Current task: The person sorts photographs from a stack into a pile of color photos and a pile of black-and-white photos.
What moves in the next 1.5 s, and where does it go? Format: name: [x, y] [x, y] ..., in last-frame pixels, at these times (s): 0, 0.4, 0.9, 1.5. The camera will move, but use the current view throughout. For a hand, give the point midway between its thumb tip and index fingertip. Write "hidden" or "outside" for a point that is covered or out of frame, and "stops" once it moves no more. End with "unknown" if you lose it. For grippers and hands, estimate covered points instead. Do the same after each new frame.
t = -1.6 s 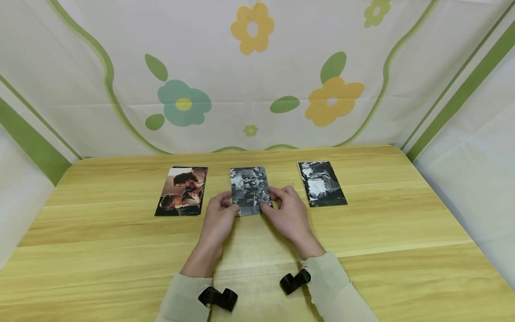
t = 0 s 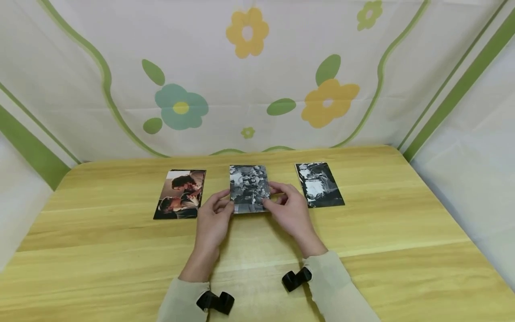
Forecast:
black-and-white group photograph: [249, 189] [250, 180] [273, 175] [323, 176]
left hand: [230, 198] [229, 191] [257, 185] [311, 183]
right hand: [264, 193] [268, 184] [292, 178] [342, 177]

